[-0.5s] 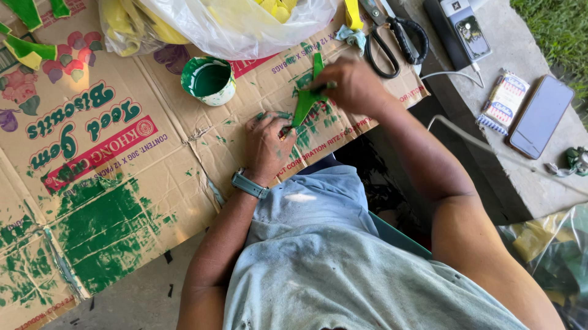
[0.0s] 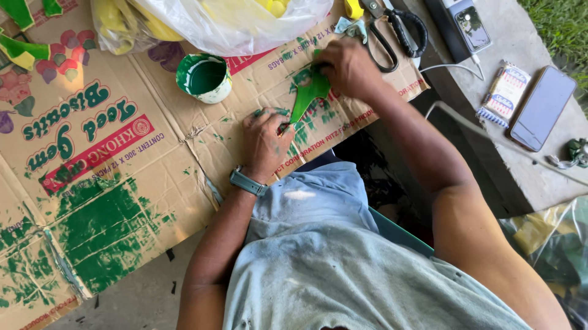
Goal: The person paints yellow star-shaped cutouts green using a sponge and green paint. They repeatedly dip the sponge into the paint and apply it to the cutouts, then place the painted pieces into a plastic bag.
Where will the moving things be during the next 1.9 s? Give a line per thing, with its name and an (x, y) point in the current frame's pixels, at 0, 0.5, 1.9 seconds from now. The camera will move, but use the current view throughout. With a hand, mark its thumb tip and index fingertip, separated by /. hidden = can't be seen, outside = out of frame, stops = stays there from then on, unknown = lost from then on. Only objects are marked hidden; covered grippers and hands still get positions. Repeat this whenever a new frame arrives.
small green paint-soaked sponge: (319, 67) (308, 89) (328, 94)
right hand: (324, 67)/(316, 62) (309, 92)/(302, 82) (333, 102)/(329, 95)

